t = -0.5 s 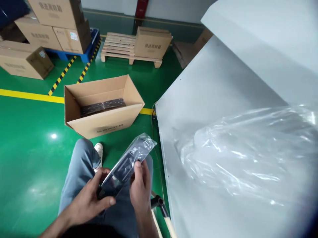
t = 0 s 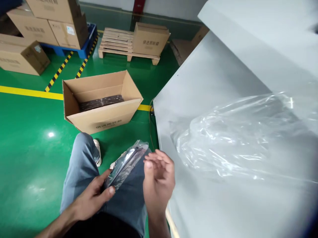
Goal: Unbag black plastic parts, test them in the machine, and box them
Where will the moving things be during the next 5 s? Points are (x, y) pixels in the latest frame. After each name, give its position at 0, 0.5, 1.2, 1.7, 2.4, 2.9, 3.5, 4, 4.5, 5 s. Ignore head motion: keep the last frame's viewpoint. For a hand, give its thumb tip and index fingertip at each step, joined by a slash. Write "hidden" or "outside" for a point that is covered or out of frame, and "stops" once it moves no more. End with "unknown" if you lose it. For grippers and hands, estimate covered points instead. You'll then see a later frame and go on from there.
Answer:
long black plastic part: (124, 167) (123, 170) (114, 159) (110, 161) (99, 153) (96, 145) (99, 155) (112, 165) (109, 172) (107, 172)
clear plastic bag: (127, 165) (126, 168) (118, 158) (117, 160) (105, 153) (102, 147) (108, 157) (117, 165) (117, 174) (116, 177)
left hand: (114, 186)/(117, 172) (116, 186)/(116, 172) (109, 169)/(112, 165) (105, 161)/(111, 163) (95, 146)/(103, 154) (93, 144)/(98, 153) (94, 145)/(103, 152) (110, 161)/(112, 164) (105, 158)/(111, 163) (110, 158)/(113, 158)
right hand: (145, 157)/(152, 148) (148, 155)/(147, 155) (126, 158)/(128, 159) (124, 160)/(126, 164) (108, 174)/(113, 183) (105, 178)/(112, 185) (125, 180)/(125, 187) (128, 152)/(122, 155) unknown

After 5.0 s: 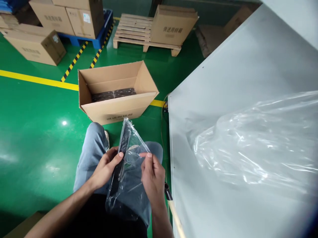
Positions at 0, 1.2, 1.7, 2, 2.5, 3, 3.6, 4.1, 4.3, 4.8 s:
long black plastic part: (119, 163) (114, 172) (111, 166) (111, 150) (111, 148) (116, 144) (123, 140) (123, 143) (123, 141) (117, 137)
clear plastic bag: (128, 169) (127, 178) (125, 168) (125, 146) (125, 148) (127, 145) (129, 142) (129, 143) (131, 141) (125, 136)
left hand: (123, 150)/(125, 150) (120, 159)/(125, 164) (115, 150)/(122, 164) (111, 138)/(118, 146) (107, 134)/(117, 141) unknown
right hand: (148, 152)/(138, 154) (165, 140)/(153, 147) (160, 145)/(152, 137) (132, 162)/(127, 157) (129, 159)/(123, 167) (144, 157)/(145, 151) (131, 148)/(130, 151) (136, 149)/(135, 147) (135, 151)/(135, 146) (123, 160)/(122, 164)

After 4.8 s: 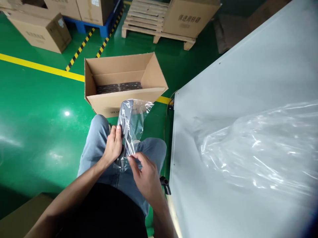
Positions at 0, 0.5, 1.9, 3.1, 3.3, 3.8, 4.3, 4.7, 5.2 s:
long black plastic part: (123, 131) (125, 129) (124, 137) (141, 164) (143, 156) (143, 160) (155, 161) (154, 155) (154, 153)
clear plastic bag: (133, 131) (133, 128) (129, 134) (133, 178) (139, 167) (134, 160) (140, 159) (141, 152) (143, 146)
left hand: (119, 124)/(121, 133) (119, 122)/(123, 130) (119, 123)/(125, 135) (128, 144)/(135, 152) (129, 176)/(132, 148) (115, 137)/(117, 141) (100, 124)/(100, 123) (111, 137)/(109, 139) (111, 135)/(116, 133)
right hand: (129, 155)/(128, 158) (133, 155)/(129, 155) (124, 171)/(123, 158) (154, 139)/(158, 142) (157, 137)/(160, 138) (162, 151)/(162, 142) (176, 151)/(174, 138) (175, 150)/(174, 137) (176, 152)/(176, 135)

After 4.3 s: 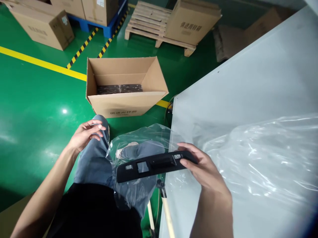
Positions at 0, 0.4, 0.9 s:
long black plastic part: (155, 165) (154, 158) (154, 157)
clear plastic bag: (140, 162) (141, 155) (144, 150)
left hand: (103, 125)/(102, 124) (112, 139)/(110, 140) (113, 137)/(117, 134)

